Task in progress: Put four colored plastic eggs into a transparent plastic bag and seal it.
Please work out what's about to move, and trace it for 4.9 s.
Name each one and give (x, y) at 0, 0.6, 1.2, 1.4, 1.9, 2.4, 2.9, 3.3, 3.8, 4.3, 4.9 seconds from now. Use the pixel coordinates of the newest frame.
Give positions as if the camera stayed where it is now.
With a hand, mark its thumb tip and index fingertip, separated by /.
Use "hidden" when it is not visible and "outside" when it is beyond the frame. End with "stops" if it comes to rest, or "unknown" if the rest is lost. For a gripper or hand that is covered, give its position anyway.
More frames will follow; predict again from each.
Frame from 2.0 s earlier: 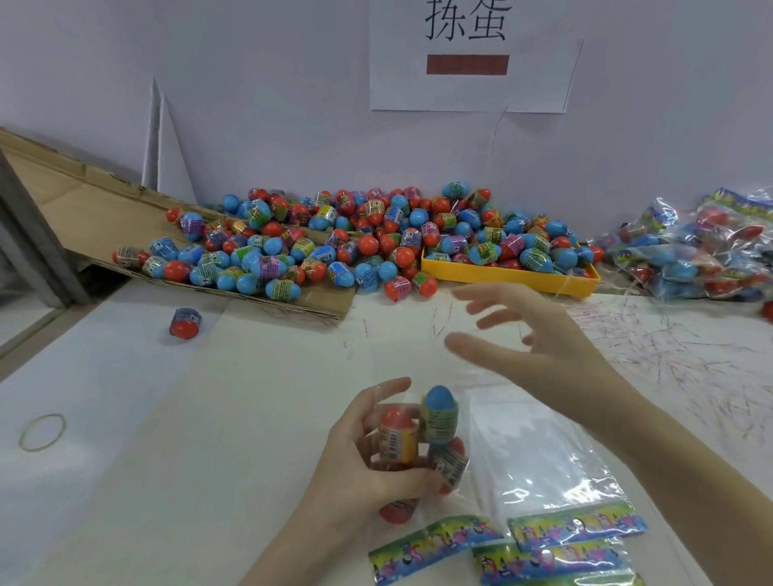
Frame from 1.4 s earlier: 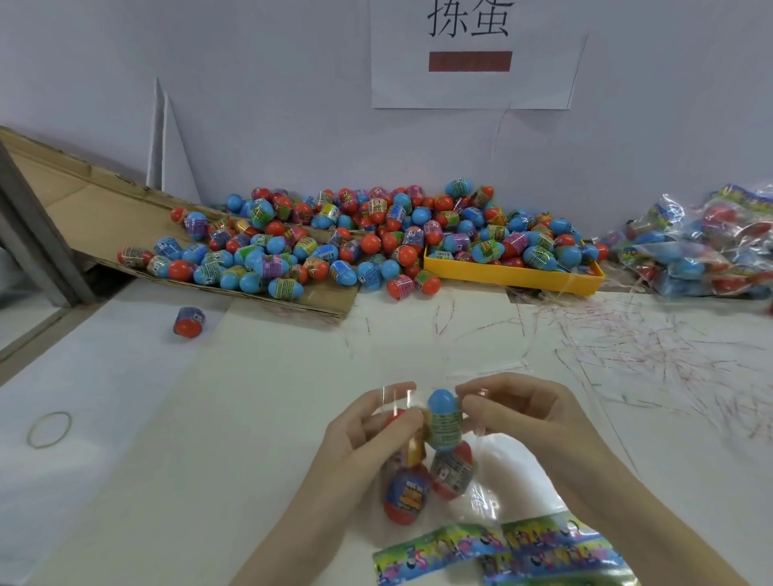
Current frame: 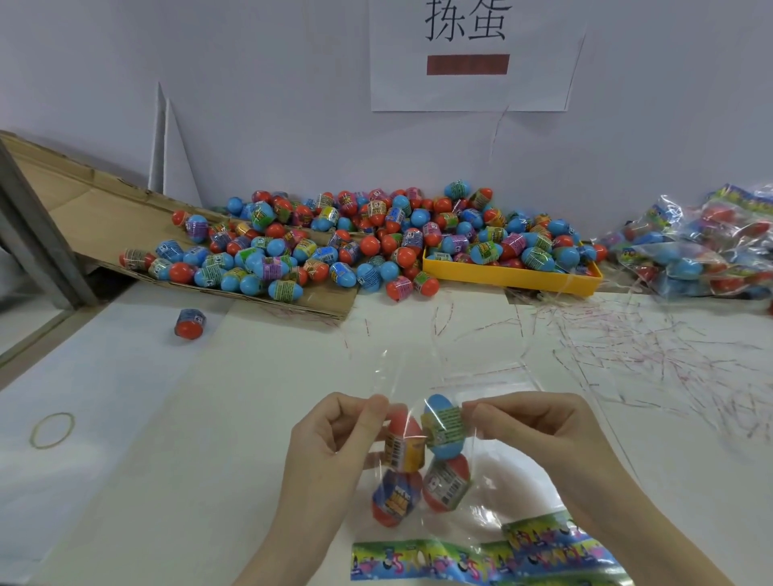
clear bag of three red eggs and one blue egg: (420, 471) (418, 473) (429, 487) (428, 492) (419, 488) (416, 492) (419, 493) (406, 500) (413, 493) (423, 502) (421, 503)
left hand: (383, 396)/(390, 414) (376, 399)/(385, 412) (377, 435)/(383, 442) (376, 450)/(379, 445) (368, 456)/(380, 424) (364, 446)/(382, 414) (366, 450)/(369, 441) (367, 442)/(380, 421) (368, 437)/(353, 413) (363, 450)/(382, 445) (392, 460)/(380, 448)
right hand: (481, 429)/(461, 413) (471, 441)/(460, 425) (477, 433)/(464, 413) (478, 444)/(460, 420) (472, 438)/(454, 418) (472, 438)/(455, 419) (467, 436)/(469, 431) (454, 445)/(470, 449) (466, 425)/(468, 438) (482, 420)/(473, 441) (473, 426)/(470, 444)

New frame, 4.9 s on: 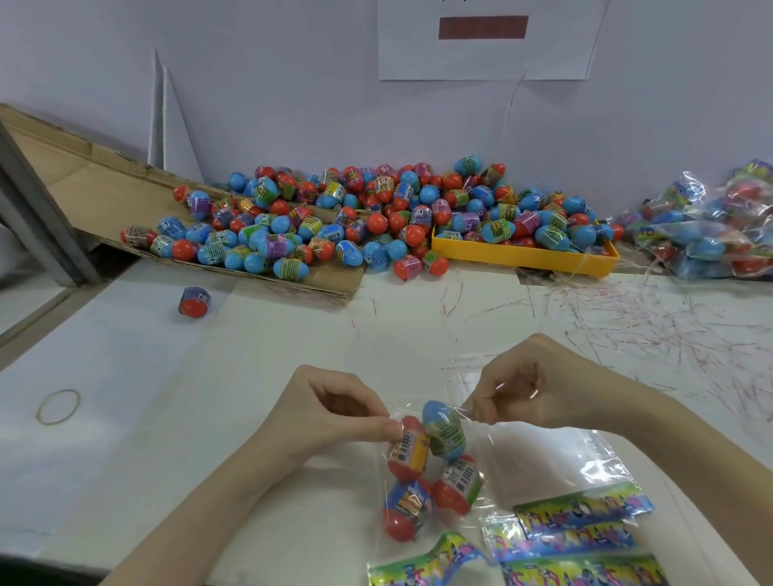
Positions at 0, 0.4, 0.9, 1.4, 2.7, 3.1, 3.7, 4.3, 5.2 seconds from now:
clear bag of three red eggs and one blue egg: (431, 483) (425, 482) (420, 476) (729, 162) hidden hidden hidden hidden hidden
clear plastic bag with colorful header: hidden hidden hidden hidden (526, 383) (529, 386) (658, 367) (658, 330) (487, 365)
left hand: (402, 441)/(390, 428) (396, 444)/(385, 427) (388, 436)/(388, 384) (347, 368)/(351, 334) (544, 350)/(553, 341) (507, 325)/(520, 360) (512, 364)/(466, 310) (693, 412)/(641, 367) (523, 364)/(499, 324)
right hand: (484, 407)/(483, 426) (430, 365)/(405, 356) (447, 426)/(417, 414) (745, 196)/(696, 207) (598, 386)/(599, 249) (631, 340)/(598, 310) outside/(674, 310) (603, 306)/(618, 329) (627, 257)/(587, 232)

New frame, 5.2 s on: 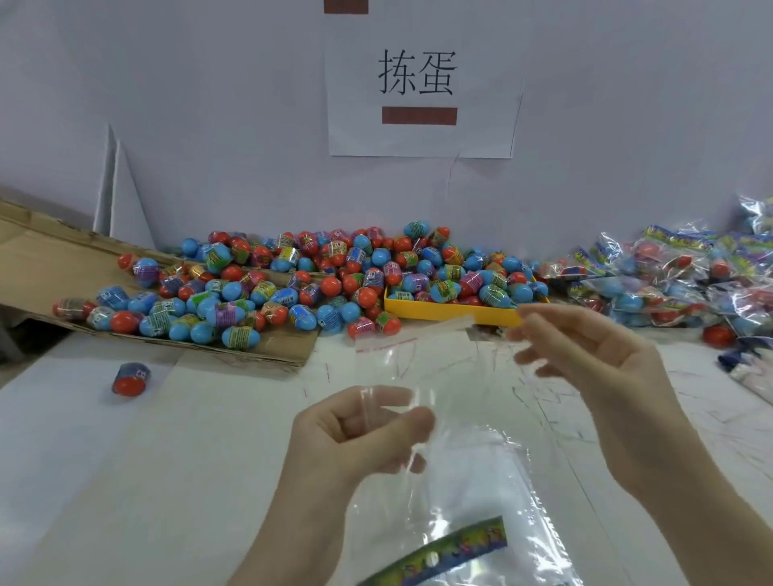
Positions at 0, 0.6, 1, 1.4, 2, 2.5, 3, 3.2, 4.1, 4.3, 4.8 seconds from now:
clear plastic bag with colorful header: (423, 447) (381, 446) (353, 436) (357, 438) (369, 426) (389, 427) (395, 410) (385, 430) (386, 432) (396, 435) (387, 437)
blue egg with dark green label: hidden hidden (375, 340) (374, 369) (361, 395) (366, 429) (376, 432) (370, 433) (371, 412) (368, 411) (368, 426)
red egg with orange label: hidden hidden hidden hidden hidden hidden hidden hidden (398, 342) (377, 335) (365, 351)
blue egg with blue label: hidden hidden hidden hidden hidden (327, 316) (326, 324) (332, 367) (336, 386) stops
red egg with magenta label: hidden hidden hidden hidden hidden (346, 321) (366, 337) (416, 381) (524, 464) stops
left hand: (455, 445)/(433, 403) (376, 429)/(378, 399) (372, 411)/(359, 380) (382, 420)/(371, 387) (395, 400)/(375, 367) (378, 407)/(373, 413) (377, 423)/(379, 433) (368, 415)/(376, 416) (392, 424)/(375, 382) (389, 421)/(373, 387) (408, 419)/(374, 373)
right hand: (530, 345)/(504, 314) (446, 290)/(444, 270) (365, 357)/(341, 315) (369, 380)/(340, 349) (354, 396)/(343, 380) (339, 240)/(350, 256) (324, 287)/(334, 272) (344, 333)/(343, 315) (386, 352)/(384, 331) (364, 343)/(371, 324) (368, 342)/(356, 348)

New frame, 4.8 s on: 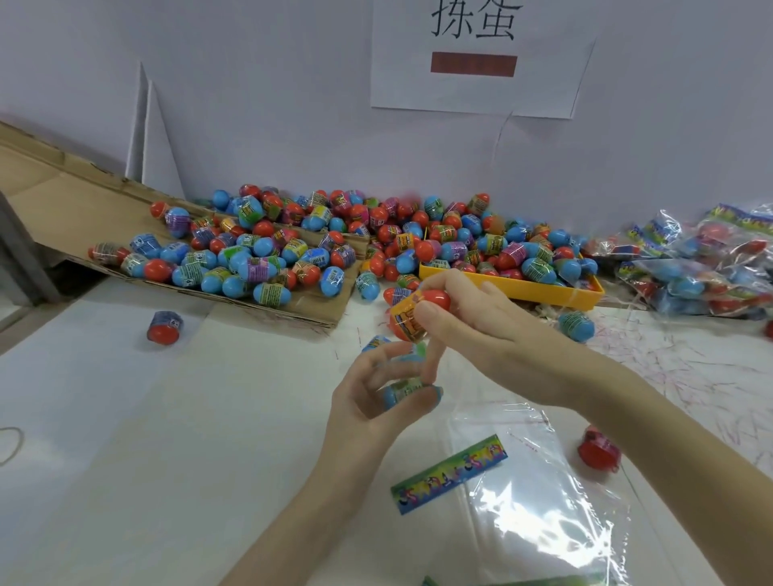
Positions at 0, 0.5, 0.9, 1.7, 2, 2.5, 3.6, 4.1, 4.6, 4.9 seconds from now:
clear plastic bag with colorful header: (429, 407) (431, 412) (436, 422) (435, 441) (428, 434) (430, 434) (423, 421) stops
blue egg with dark green label: (408, 394) (404, 391) (412, 395) (411, 435) (410, 440) (408, 449) (406, 441) (405, 441) (402, 433) (401, 436)
red egg with orange label: (417, 314) (445, 297) (438, 342) (453, 399) (450, 425) (447, 445) (441, 428) (440, 428) stops
blue egg with bright green label: (415, 352) (415, 352) (415, 352) (415, 352) (415, 352) (414, 354) (421, 323) (411, 362) (435, 318) (423, 351)
left hand: (454, 391)/(416, 340) (453, 404)/(441, 366) (462, 410)/(449, 371) (439, 407)/(444, 368) (438, 408)/(435, 357) (444, 421)/(434, 366) (434, 399)/(423, 364) (437, 393)/(432, 372) (406, 360)/(425, 353) (421, 375)/(426, 354)
right hand: (424, 304)/(405, 311) (439, 301)/(422, 297) (434, 350)/(410, 323) (444, 401)/(425, 385) (428, 401)/(422, 390) (406, 355)/(405, 337) (417, 331)/(386, 301) (400, 365)/(391, 314) (426, 329)/(403, 296) (415, 348)/(393, 314)

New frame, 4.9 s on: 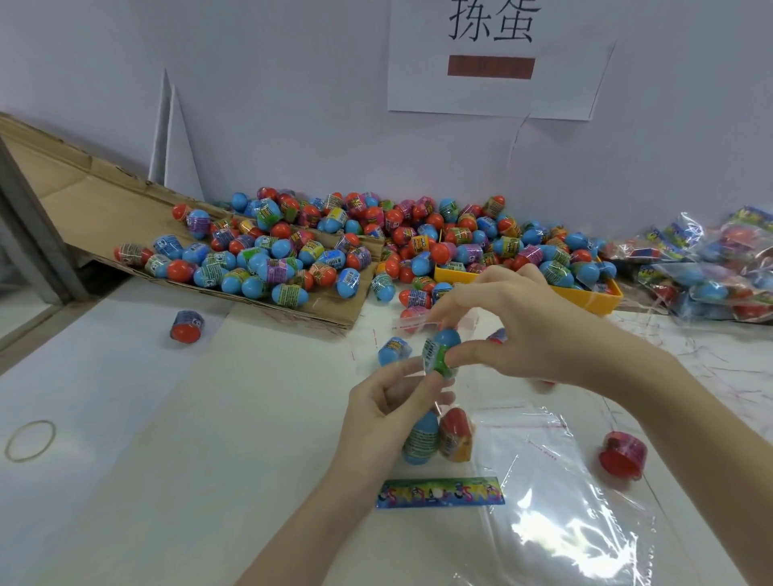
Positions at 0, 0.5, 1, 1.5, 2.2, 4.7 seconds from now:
clear plastic bag with colorful header: (437, 420) (435, 420) (424, 419) (425, 412) (430, 413) (383, 389)
blue egg with dark green label: (420, 437) (417, 442) (410, 446) (410, 443) (411, 440) (374, 411)
red egg with orange label: (455, 434) (452, 436) (442, 439) (440, 432) (446, 431) (409, 391)
blue egg with bright green label: (441, 353) (418, 383) (397, 392) (401, 387) (408, 386) (342, 367)
blue egg with blue label: (395, 353) (395, 353) (393, 349) (420, 296) (441, 338) (384, 339)
stack of empty clear bags: (558, 501) (558, 501) (558, 501) (558, 501) (558, 501) (539, 518)
left hand: (441, 376)/(444, 356) (448, 384)/(447, 362) (437, 385)/(427, 361) (439, 379)/(422, 354) (439, 373)/(423, 349) (379, 352)/(370, 335)
right hand: (434, 350)/(411, 316) (407, 322)/(391, 335) (400, 362)/(387, 339) (410, 290)/(412, 259) (439, 328)/(401, 313) outside

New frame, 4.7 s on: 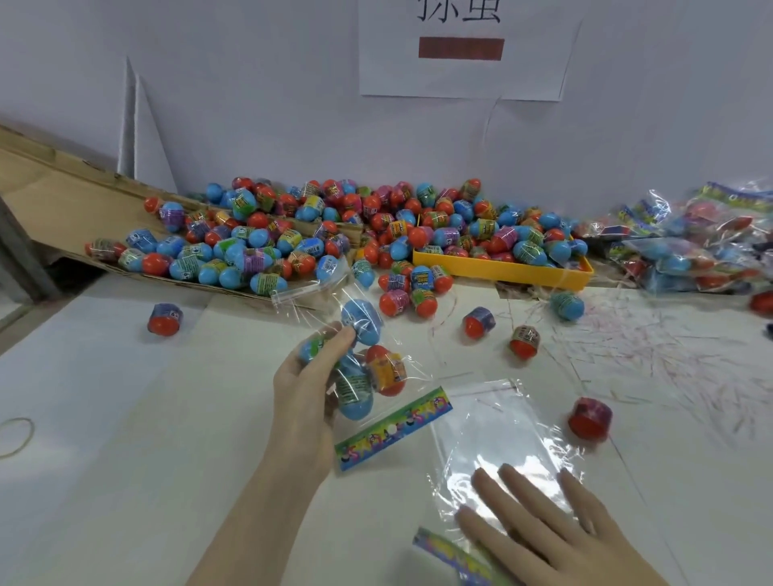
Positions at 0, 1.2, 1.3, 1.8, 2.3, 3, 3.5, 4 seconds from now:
clear plastic bag with colorful header: (360, 369) (456, 430) (455, 429) (453, 441) (456, 444) (453, 447) (454, 469) (454, 468)
blue egg with dark green label: (353, 390) (437, 458) (435, 456) (434, 464) (437, 469) (438, 476) (444, 495) (442, 497)
red egg with orange label: (385, 370) (479, 463) (477, 460) (477, 462) (479, 468) (480, 471) (485, 483) (482, 483)
blue egg with bright green label: (319, 349) (444, 421) (441, 416) (442, 423) (445, 428) (441, 435) (444, 449) (439, 449)
blue egg with blue label: (361, 321) (492, 410) (489, 407) (483, 424) (484, 422) (479, 410) (472, 432) (467, 424)
stack of empty clear bags: (507, 477) (522, 470) stops
left hand: (354, 333)/(346, 318) (446, 340)/(454, 340) (424, 336)/(446, 341) (424, 350)/(457, 350) (430, 354)/(464, 359) (419, 358)/(457, 361) (426, 370)/(462, 373) (419, 375)/(452, 377)
right hand: outside/(642, 554) (424, 339)/(413, 317) (421, 339)/(412, 306) (437, 323)/(453, 341) (448, 310)/(462, 341) (448, 337)/(435, 340) (441, 339)/(458, 358) (456, 321)/(463, 343)

